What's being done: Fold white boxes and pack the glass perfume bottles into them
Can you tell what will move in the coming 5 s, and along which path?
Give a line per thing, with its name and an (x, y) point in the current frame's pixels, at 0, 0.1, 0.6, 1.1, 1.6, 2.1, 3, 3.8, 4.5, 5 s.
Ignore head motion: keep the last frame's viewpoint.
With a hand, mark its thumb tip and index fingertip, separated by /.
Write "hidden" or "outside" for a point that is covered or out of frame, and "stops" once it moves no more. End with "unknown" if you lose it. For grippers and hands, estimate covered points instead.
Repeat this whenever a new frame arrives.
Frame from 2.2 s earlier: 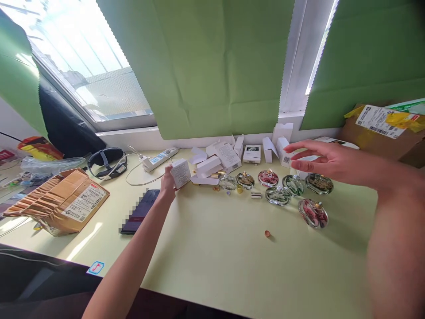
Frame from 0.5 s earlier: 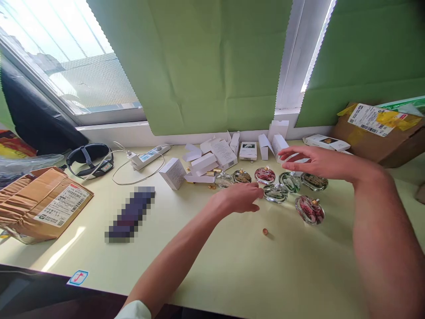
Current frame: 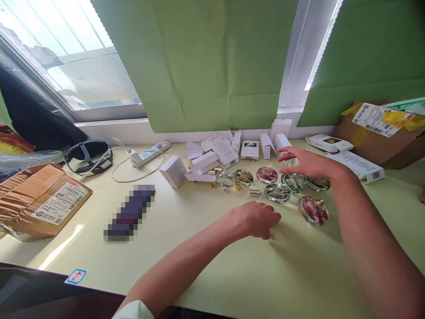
round glass perfume bottle with red petals: (267, 175) (267, 175) (267, 175) (267, 175) (267, 174) (275, 159) (258, 174) (244, 199) stops
left hand: (268, 238)/(270, 229) (266, 235)/(268, 229) (263, 227)/(264, 225) (261, 226)/(266, 222) (258, 219)/(259, 220) (256, 207)/(258, 212) (241, 164)/(247, 163) (240, 188)/(242, 180) (241, 189)/(240, 176) (244, 192)/(243, 179)
right hand: (280, 170)/(276, 153) (278, 172)/(274, 154) (276, 173)/(270, 157) (270, 177)/(265, 160) (269, 173)/(266, 156) (277, 158)/(281, 137) (260, 174)/(262, 142) (246, 203)/(246, 182) (247, 205)/(244, 184) (248, 204)/(241, 186)

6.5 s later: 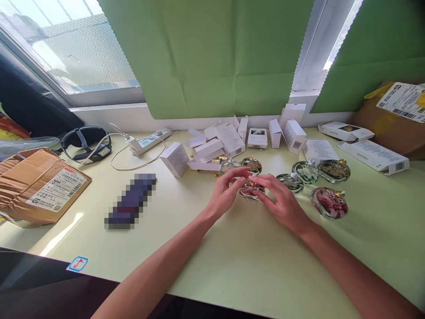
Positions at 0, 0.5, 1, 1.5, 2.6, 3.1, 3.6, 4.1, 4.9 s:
left hand: (246, 179)/(251, 170) (244, 179)/(250, 171) (243, 180)/(250, 172) (244, 182)/(250, 173) (221, 171)/(227, 165) (234, 182)/(248, 174) (238, 183)/(250, 176) (238, 184)/(249, 178) (235, 174)/(239, 168)
right hand: (257, 195)/(248, 179) (257, 194)/(249, 179) (257, 193)/(249, 179) (257, 193)/(248, 179) (259, 192)/(250, 178) (258, 195)/(248, 181) (257, 195)/(248, 182) (258, 195)/(248, 182) (257, 196)/(257, 173)

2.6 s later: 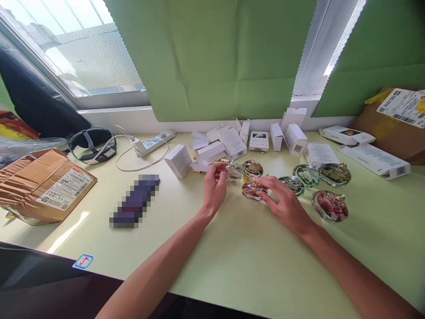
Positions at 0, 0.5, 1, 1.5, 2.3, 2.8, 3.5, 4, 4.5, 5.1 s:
white box with red rose picture: (233, 144) (233, 144) (233, 144) (233, 144) (233, 144) (233, 144) (233, 144) (243, 145) (272, 77) hidden
left hand: (224, 172)/(229, 167) (236, 184)/(250, 176) (240, 185)/(251, 178) (240, 185)/(251, 180) (237, 176)/(241, 170) (224, 136)/(220, 125) unknown
right hand: (261, 194)/(252, 180) (260, 196)/(250, 183) (259, 197)/(250, 183) (259, 197)/(250, 183) (258, 198)/(259, 175) (266, 192)/(268, 173) (265, 192)/(267, 173) (266, 191)/(266, 174) (282, 176)/(286, 158) (297, 158)/(259, 138)

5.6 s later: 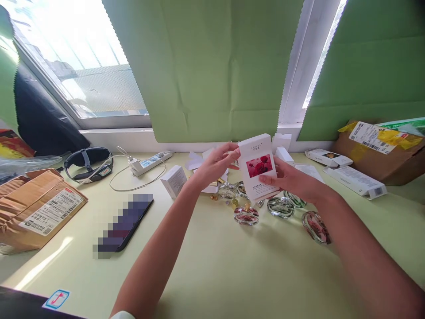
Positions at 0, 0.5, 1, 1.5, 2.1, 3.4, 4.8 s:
white box with red rose picture: (258, 167) (248, 170) (242, 164) (242, 164) (241, 164) (239, 158) (248, 142)
left hand: (241, 150)/(247, 153) (242, 160)/(241, 155) (237, 152)/(234, 151) (238, 151)/(234, 151) (238, 152)/(234, 150) (243, 155)/(230, 130) (261, 184)/(257, 135)
right hand: (259, 177)/(255, 162) (255, 177)/(253, 161) (270, 193)/(256, 154) (268, 190)/(255, 159) (267, 188)/(254, 160) (269, 175)/(256, 156) (274, 165)/(264, 147)

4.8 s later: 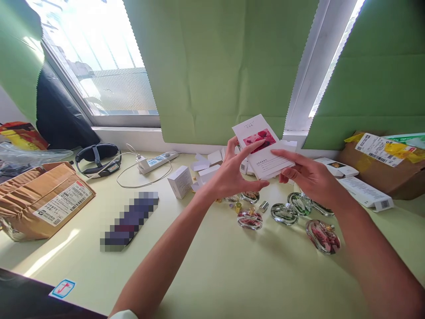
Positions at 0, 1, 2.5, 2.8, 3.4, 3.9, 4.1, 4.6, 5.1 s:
left hand: (268, 188)/(267, 140) (265, 179)/(260, 129) (268, 184)/(269, 141) (266, 185)/(270, 142) (265, 188)/(271, 141) (263, 186)/(268, 144) (263, 186)/(267, 143) (268, 192)/(268, 141) (265, 188)/(268, 142)
right hand: (282, 170)/(273, 152) (271, 173)/(270, 146) (271, 174)/(272, 153) (281, 173)/(275, 148) (283, 176)/(276, 158) (283, 176)/(273, 159) (282, 176)/(273, 159) (278, 179)/(271, 159) (277, 178)/(271, 161)

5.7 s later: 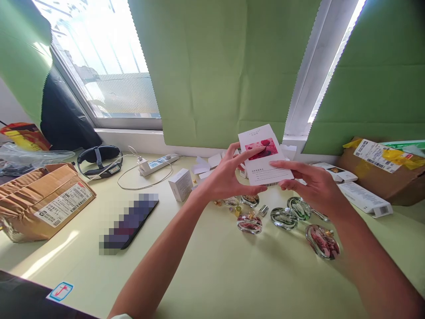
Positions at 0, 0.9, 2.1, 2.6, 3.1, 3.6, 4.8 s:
white box with red rose picture: (264, 156) (263, 154) (263, 165) (268, 162) (257, 149) (262, 182) (300, 171)
left hand: (265, 193)/(265, 147) (264, 196)/(267, 147) (248, 164)/(246, 156) (255, 161)/(248, 157) (246, 161)/(246, 160) (246, 163)/(254, 171) (211, 177)/(215, 167)
right hand: (277, 182)/(270, 167) (279, 182)/(274, 154) (276, 174)/(278, 152) (277, 169)/(278, 158) (274, 168)/(279, 148) (277, 166)/(270, 157) (313, 155)/(312, 155)

